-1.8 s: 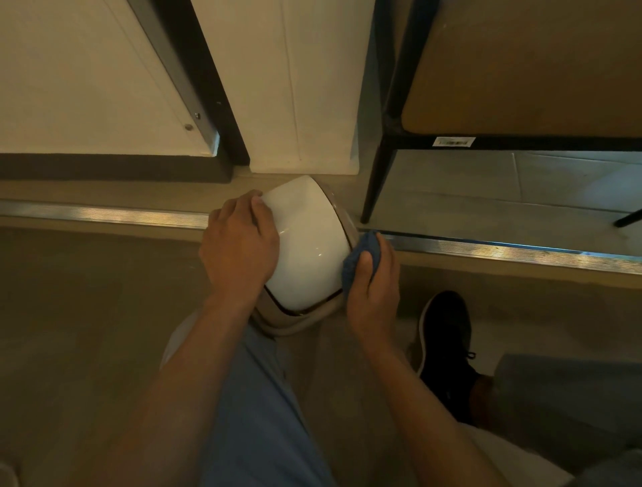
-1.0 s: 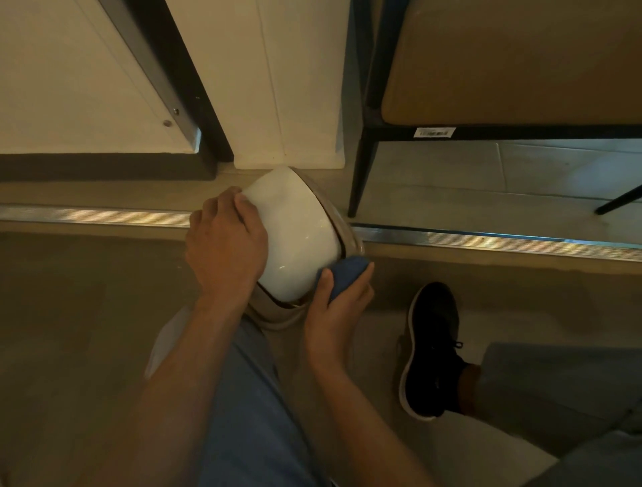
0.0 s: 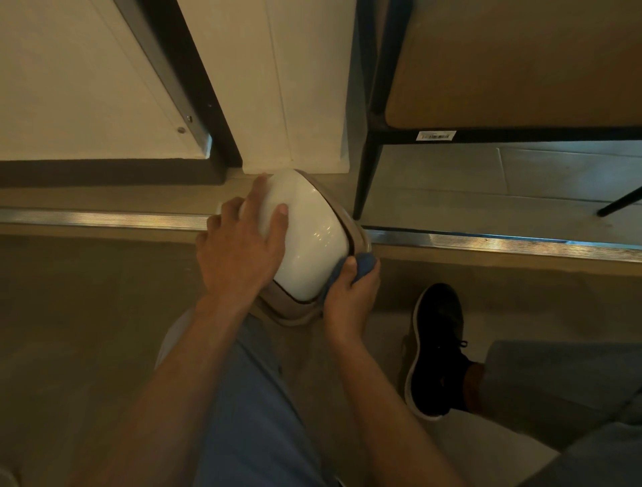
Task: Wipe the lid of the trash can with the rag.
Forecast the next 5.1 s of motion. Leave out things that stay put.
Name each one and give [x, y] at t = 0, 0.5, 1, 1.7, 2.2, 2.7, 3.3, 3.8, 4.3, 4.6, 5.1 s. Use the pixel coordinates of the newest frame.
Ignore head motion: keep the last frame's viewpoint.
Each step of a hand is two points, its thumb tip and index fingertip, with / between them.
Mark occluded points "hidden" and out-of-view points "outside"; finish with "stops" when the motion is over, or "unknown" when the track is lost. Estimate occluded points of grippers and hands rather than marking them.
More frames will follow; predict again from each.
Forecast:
blue rag: [355, 268] [356, 258] [364, 256] [370, 238] [370, 255] [369, 255] [348, 270] [327, 262] [349, 261] [393, 215] [349, 291]
right hand: [352, 259]/[364, 256] [368, 242]/[382, 239] [375, 239]/[373, 236] [362, 209]/[356, 220] [379, 234]/[375, 233] [354, 248]/[382, 238] [340, 291]/[353, 262] [327, 274]/[332, 248] [348, 258]/[359, 235] [395, 210]/[403, 194] [350, 281]/[366, 274]

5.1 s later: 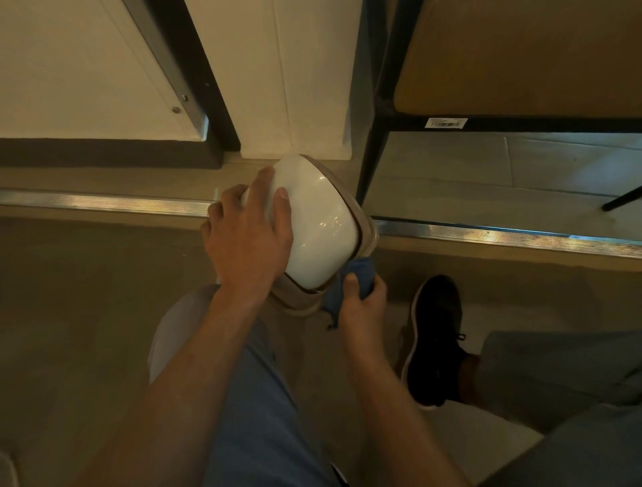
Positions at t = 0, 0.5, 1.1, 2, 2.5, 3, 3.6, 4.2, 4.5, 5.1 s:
blue rag: [350, 283] [335, 293] [361, 269] [371, 223] [381, 276] [349, 199] [217, 256] [250, 315] [281, 304] [236, 279]
small beige trash can with white swing lid: [307, 230] [308, 231] [306, 231] [305, 229] [304, 233] [302, 248] [302, 248] [301, 234] stops
left hand: [279, 193]/[264, 171] [279, 195]/[263, 173] [280, 197]/[265, 172] [279, 192]/[265, 169] [286, 189]/[274, 170] [256, 182]/[259, 163] [203, 256]/[171, 232] [218, 317]/[236, 297] [271, 299]/[246, 299] [240, 275]/[241, 262]
right hand: [352, 273]/[368, 266] [342, 275]/[357, 276] [368, 252]/[375, 254] [357, 193]/[360, 190] [381, 243]/[375, 250] [361, 143]/[364, 146] [188, 213]/[192, 223] [227, 191]/[234, 185] [231, 188]/[252, 187] [241, 186]/[259, 192]

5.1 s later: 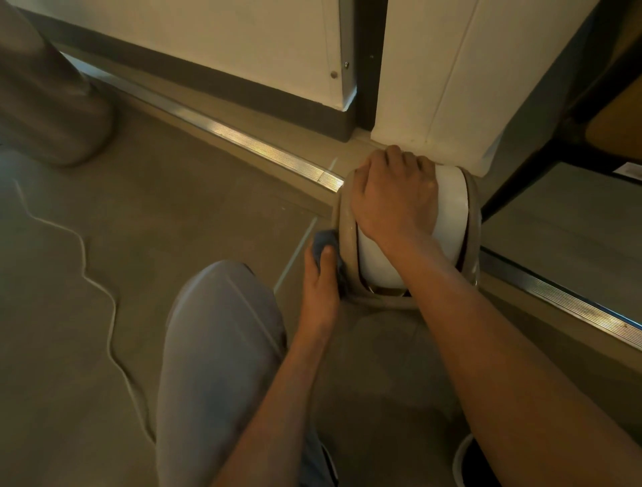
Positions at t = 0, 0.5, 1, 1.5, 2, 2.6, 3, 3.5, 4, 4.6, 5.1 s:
blue rag: [325, 249] [324, 219] [327, 184] [381, 172] [420, 159] [426, 166] [392, 162] [406, 162] [436, 166] stops
left hand: [331, 247]/[336, 236] [334, 223]/[332, 212] [336, 187]/[337, 185] [374, 145]/[386, 164] [409, 138]/[389, 151] [423, 143]/[404, 157] [385, 147]/[369, 160] [403, 147]/[384, 159] [436, 159]/[412, 168] [467, 167]/[456, 173] [455, 169]/[449, 175]
right hand: [368, 166]/[380, 177] [367, 167]/[378, 173] [374, 165]/[377, 165] [426, 157]/[414, 124] [466, 178]/[453, 170] [454, 185]/[442, 180] [470, 182]/[446, 177] [471, 179]/[462, 174] [471, 181]/[469, 173] [472, 184]/[472, 176] [468, 184]/[453, 174]

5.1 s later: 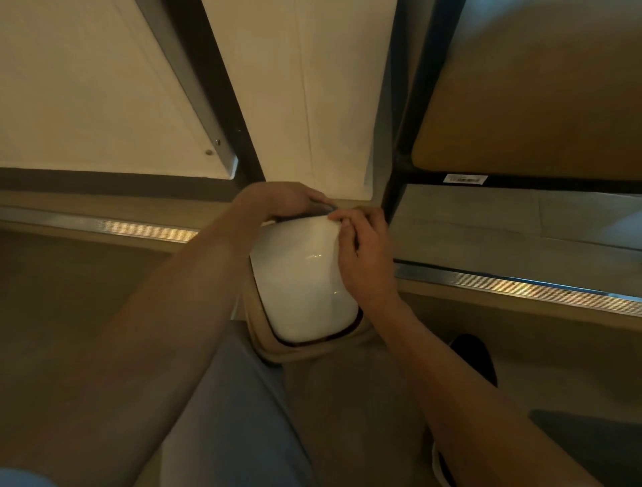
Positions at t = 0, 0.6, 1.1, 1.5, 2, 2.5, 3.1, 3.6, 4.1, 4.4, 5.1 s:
blue rag: [323, 209] [273, 207] [265, 223] [276, 243] [303, 246] [346, 236] [297, 242] [346, 253] [330, 221] [360, 272] [301, 228]
small beige trash can with white swing lid: [306, 282] [305, 284] [303, 286] [305, 286] [308, 290] [312, 293] [304, 296] [303, 288] [305, 288] [302, 286] [295, 293]
left hand: [336, 210]/[336, 213] [271, 184]/[281, 196] [253, 210]/[261, 215] [268, 243]/[270, 226] [309, 265]/[308, 235] [356, 246]/[357, 221] [269, 233]/[274, 220] [257, 241]/[268, 228] stops
right hand: [346, 222]/[333, 217] [347, 223]/[332, 219] [343, 223]/[328, 219] [342, 224]/[328, 220] [362, 231]/[349, 224] [379, 246]/[369, 233] [297, 229]/[299, 214] [358, 241]/[351, 230] [335, 201]/[328, 218] [370, 260]/[355, 260] [288, 245]/[294, 225]

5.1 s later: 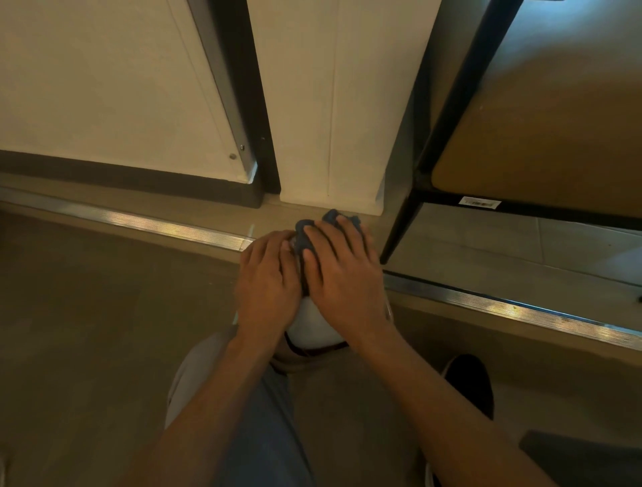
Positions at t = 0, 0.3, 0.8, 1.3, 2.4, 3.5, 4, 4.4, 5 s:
blue rag: [323, 236] [318, 228] [360, 238] [375, 282] [382, 273] [366, 237] [236, 260] [250, 213] [335, 219]
small beige trash can with white swing lid: [314, 297] [320, 293] [322, 292] [319, 292] [320, 290] [318, 296] [322, 300] [318, 297] [329, 293]
left hand: [284, 245]/[293, 236] [279, 243]/[289, 235] [282, 245]/[289, 235] [281, 244]/[289, 234] [281, 242]/[289, 232] [289, 245]/[290, 235] [213, 230]/[245, 225] [247, 185]/[238, 169] [344, 216]/[349, 225]
right hand: [310, 250]/[315, 233] [325, 211]/[334, 234] [370, 222]/[356, 237] [389, 265]/[370, 276] [380, 275]/[371, 274] [378, 216]/[373, 202] [240, 220]/[236, 203] [327, 234]/[319, 225] [336, 238]/[330, 229]

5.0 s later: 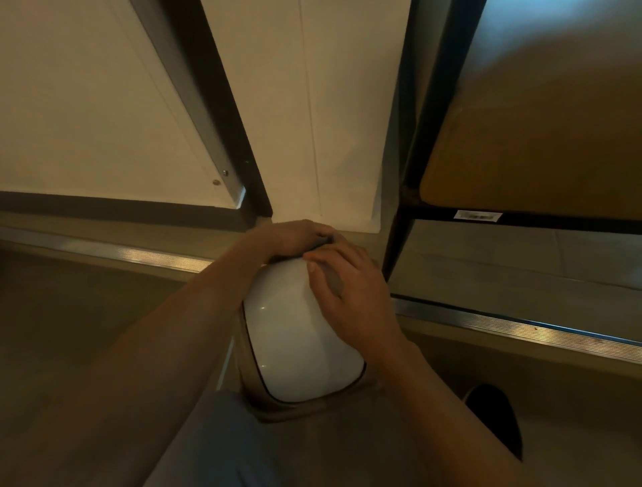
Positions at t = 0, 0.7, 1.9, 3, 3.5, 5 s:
blue rag: [321, 242] [280, 256] [242, 386] [284, 420] [225, 310] [285, 250]
small beige trash can with white swing lid: [305, 330] [299, 328] [293, 336] [291, 337] [293, 333] [295, 333]
left hand: [329, 238]/[337, 247] [301, 253]/[308, 253] [238, 385]/[227, 367] [260, 405]/[253, 415] [210, 267]/[250, 276] [272, 244]/[271, 258]

